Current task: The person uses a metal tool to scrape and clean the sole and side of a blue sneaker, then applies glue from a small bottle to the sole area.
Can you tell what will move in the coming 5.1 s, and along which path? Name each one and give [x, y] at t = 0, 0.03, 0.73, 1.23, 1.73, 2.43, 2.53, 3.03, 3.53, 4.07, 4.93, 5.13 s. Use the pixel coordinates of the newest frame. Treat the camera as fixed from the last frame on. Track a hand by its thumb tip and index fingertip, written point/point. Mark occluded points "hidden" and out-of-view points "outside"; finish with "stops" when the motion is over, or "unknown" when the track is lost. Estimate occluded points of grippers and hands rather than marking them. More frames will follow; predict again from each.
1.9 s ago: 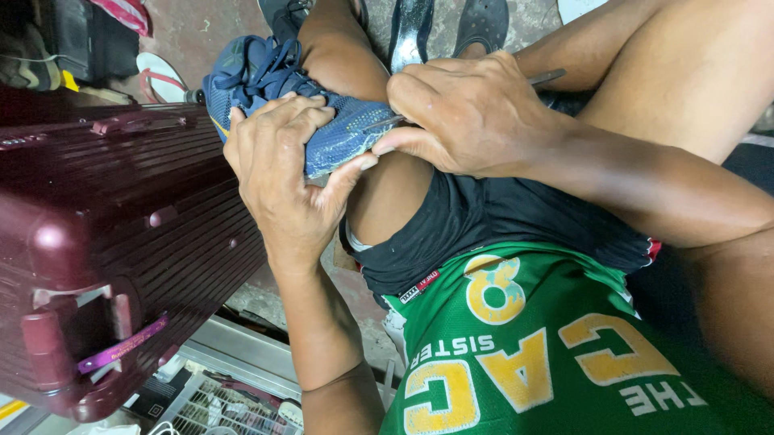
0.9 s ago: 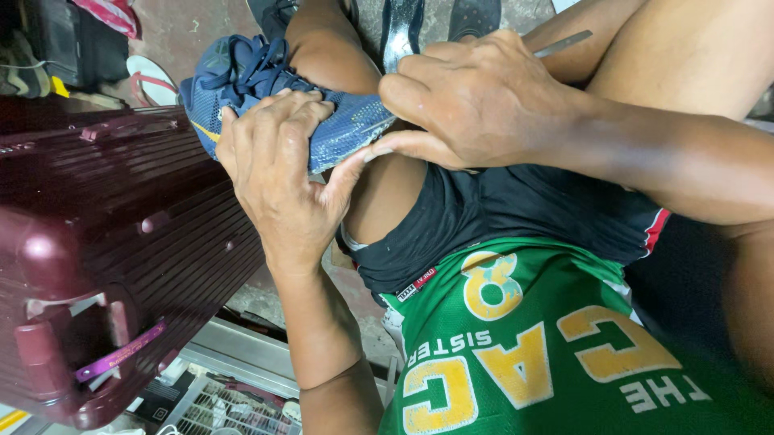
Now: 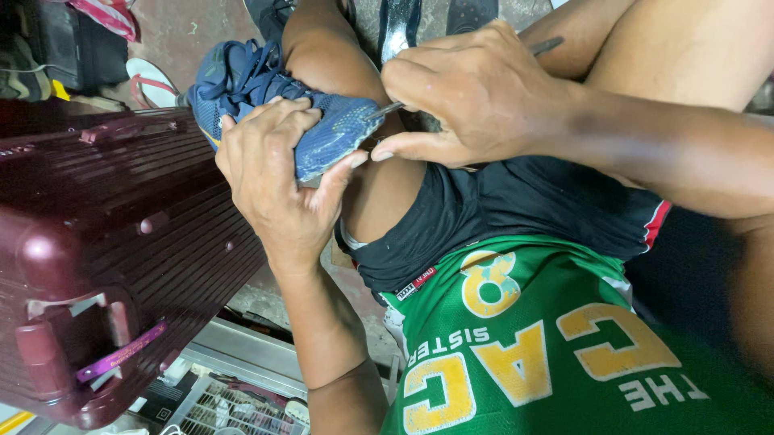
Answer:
blue sneaker with yellow swoosh: [281, 106] [281, 106] [274, 110] [273, 106] [267, 106] stops
thin metal scraping tool: [466, 77] [466, 81] [466, 85] [487, 89] [496, 77] [501, 82] [500, 78] [498, 84] [505, 75] [509, 78] [505, 81] [510, 85]
left hand: [382, 135]/[315, 95] [381, 134]/[314, 93] [370, 147]/[313, 115] [375, 141]/[321, 114] [384, 151]/[330, 116] [382, 151]/[331, 119] [384, 146]/[330, 113] [387, 155]/[337, 122] [387, 153]/[337, 121] [388, 152]/[337, 118] [386, 161]/[335, 123] [385, 155]/[337, 121]
right hand: [385, 160]/[416, 101] [385, 161]/[418, 102] [376, 153]/[401, 114] [379, 160]/[413, 109] [385, 153]/[411, 110] [399, 151]/[422, 110] [392, 146]/[419, 112] [389, 161]/[414, 114] [396, 152]/[419, 114] [394, 145]/[418, 112] [398, 155]/[430, 109] [398, 154]/[430, 111]

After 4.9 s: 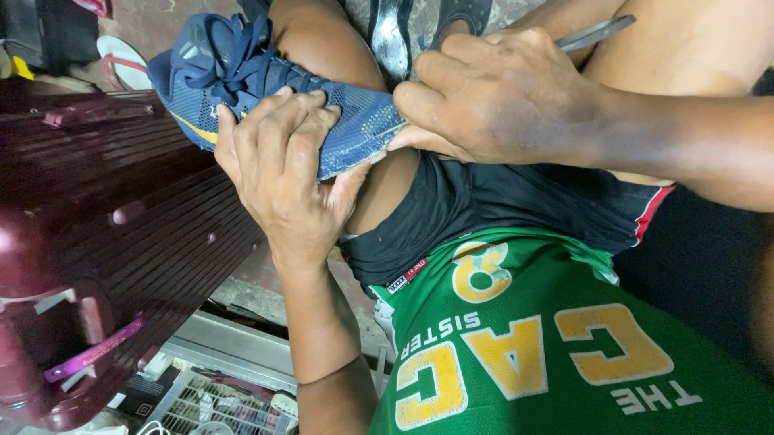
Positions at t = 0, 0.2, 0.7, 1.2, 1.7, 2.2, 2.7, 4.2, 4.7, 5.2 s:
blue sneaker with yellow swoosh: [264, 93] [260, 93] [260, 94] [255, 96] [256, 95] [252, 90] [255, 93] [256, 90] [251, 94] [243, 98]
thin metal scraping tool: [510, 73] [515, 77] [513, 77] [513, 74] [507, 69] [509, 72] [497, 67] [512, 72] [510, 57] [510, 71]
left hand: [384, 153]/[332, 113] [384, 147]/[333, 111] [381, 146]/[332, 111] [382, 144]/[332, 110] [382, 145]/[331, 107] [381, 140]/[332, 101] [382, 142]/[332, 103] [388, 143]/[341, 101] [386, 134]/[341, 97] [389, 135]/[339, 93]
right hand: [397, 147]/[432, 100] [398, 146]/[432, 102] [391, 148]/[427, 103] [396, 142]/[427, 101] [393, 144]/[421, 101] [396, 136]/[419, 95] [389, 141]/[412, 97] [391, 150]/[426, 92] [397, 133]/[433, 89] [390, 142]/[424, 94]

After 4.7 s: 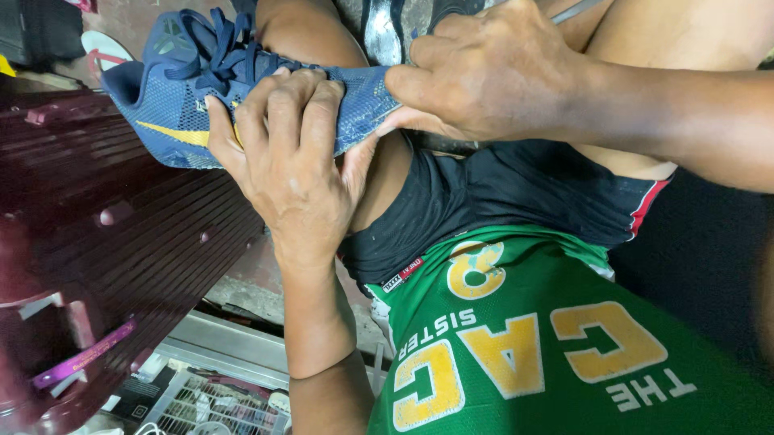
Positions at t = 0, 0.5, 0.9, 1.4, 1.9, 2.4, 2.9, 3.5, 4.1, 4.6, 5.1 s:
blue sneaker with yellow swoosh: [242, 88] [234, 92] [230, 94] [246, 92] [238, 88] [241, 87] [241, 94] [257, 130] [267, 128] [266, 129] [273, 124]
thin metal scraping tool: [503, 51] [504, 65] [508, 57] [500, 63] [508, 55] [511, 55] [513, 53] [475, 120] [466, 140] [468, 125] [468, 132]
left hand: [380, 130]/[334, 92] [384, 130]/[332, 88] [382, 141]/[320, 93] [384, 138]/[321, 102] [386, 135]/[325, 101] [381, 137]/[324, 100] [387, 133]/[326, 100] [374, 124]/[331, 90] [379, 114]/[336, 81] [376, 109]/[336, 81] [385, 103]/[340, 73]
right hand: [391, 129]/[427, 83] [384, 138]/[418, 88] [402, 121]/[422, 81] [399, 142]/[427, 87] [397, 129]/[426, 84] [400, 130]/[426, 82] [398, 131]/[423, 84] [431, 118]/[427, 97] [413, 124]/[424, 114] [412, 115]/[426, 109] [413, 122]/[425, 114]

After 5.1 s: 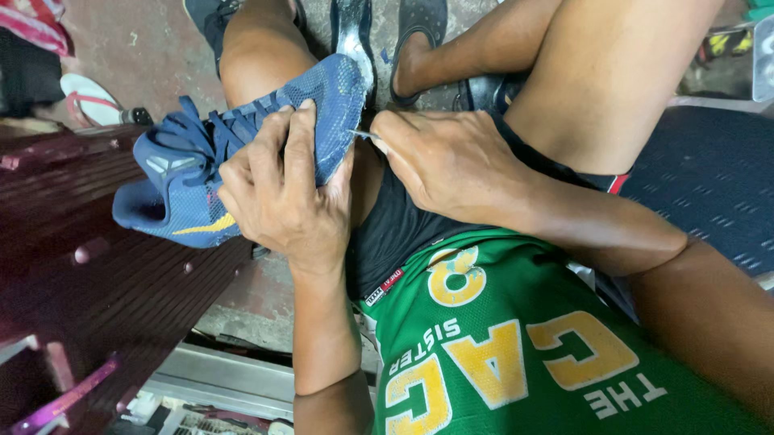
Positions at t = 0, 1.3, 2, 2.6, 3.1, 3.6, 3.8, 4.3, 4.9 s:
blue sneaker with yellow swoosh: [242, 157] [239, 150] [208, 148] [202, 140] [209, 145] [216, 144] [224, 141] [228, 138] [224, 149]
thin metal scraping tool: [433, 152] [437, 140] [417, 135] [412, 110] [416, 116] [428, 121] [431, 115] [438, 115] [425, 126]
left hand: [352, 129]/[304, 104] [346, 126]/[298, 104] [335, 130]/[282, 97] [322, 124]/[271, 87] [330, 126]/[268, 79] [320, 110]/[276, 81] [326, 110]/[277, 70] [334, 109]/[287, 67] [316, 128]/[270, 79]
right hand: [379, 145]/[390, 137] [377, 129]/[388, 121] [359, 132]/[370, 118] [342, 120]/[343, 104] [369, 118]/[364, 95] [355, 111]/[372, 99] [355, 111]/[371, 99] [360, 104]/[374, 90] [360, 124]/[375, 113]

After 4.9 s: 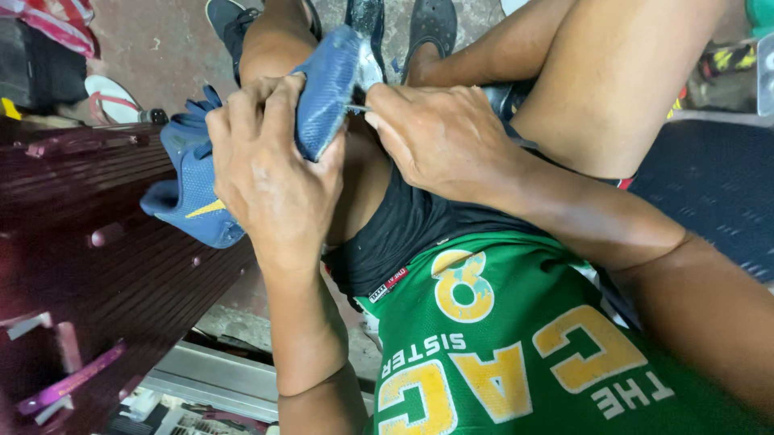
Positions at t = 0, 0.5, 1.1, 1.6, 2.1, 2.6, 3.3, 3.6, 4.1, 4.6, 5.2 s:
thin metal scraping tool: [441, 127] [446, 112] [443, 126] [447, 113] [444, 115] [441, 126] [444, 122] [444, 115] [443, 100] [436, 118] [444, 104]
left hand: [335, 126]/[294, 78] [337, 121]/[298, 74] [348, 116]/[297, 69] [339, 115]/[291, 70] [345, 125]/[296, 68] [348, 116]/[298, 69] [348, 119]/[297, 69] [349, 117]/[297, 71] [332, 112]/[290, 77] [329, 115]/[287, 77] [332, 122]/[293, 76]
right hand: [378, 124]/[393, 113] [374, 106]/[382, 91] [372, 119]/[381, 109] [373, 110]/[388, 100] [366, 105]/[374, 90] [363, 113]/[374, 99] [368, 114]/[381, 103] [368, 111]/[382, 103] [366, 93]/[381, 82] [360, 113]/[369, 100] [365, 99]/[384, 92]

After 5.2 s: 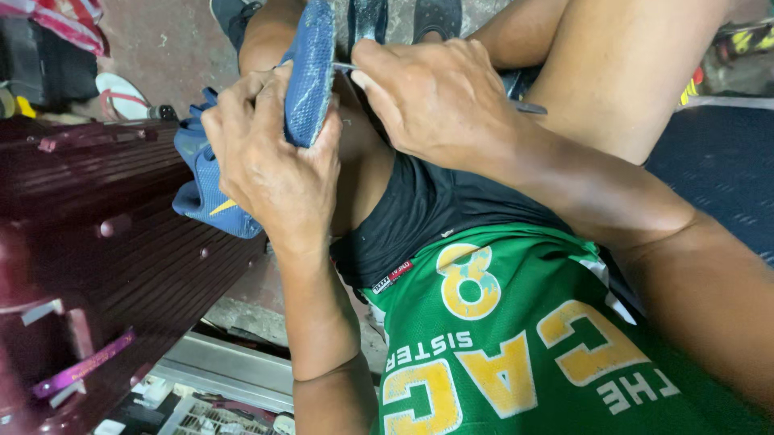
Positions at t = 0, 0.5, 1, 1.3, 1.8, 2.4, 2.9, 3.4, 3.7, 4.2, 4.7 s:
blue sneaker with yellow swoosh: [254, 128] [252, 114] [226, 114] [233, 109] [226, 111] [242, 119] [232, 120] [251, 128] [259, 132] [268, 136] [275, 133]
thin metal scraping tool: [440, 88] [397, 13] [370, 26] [377, 53] [368, 103] [396, 66] [409, 57] [404, 30] [442, 107] [435, 115] [450, 113]
left hand: [328, 110]/[286, 64] [306, 121]/[261, 87] [312, 137]/[257, 104] [296, 136]/[276, 130] [282, 161]/[271, 159] [263, 180]/[248, 183] [292, 157]/[260, 140] [312, 150]/[244, 109] [320, 152]/[266, 123] [331, 149]/[288, 118] [339, 150]/[297, 117]
right hand: [360, 85]/[379, 78] [354, 64]/[345, 3] [330, 81]/[332, 43] [336, 107]/[336, 61] [324, 137]/[321, 99] [352, 113]/[348, 72] [365, 104]/[369, 69] [377, 73]/[381, 25] [387, 107]/[386, 99] [372, 116]/[379, 109] [378, 114]/[377, 101]

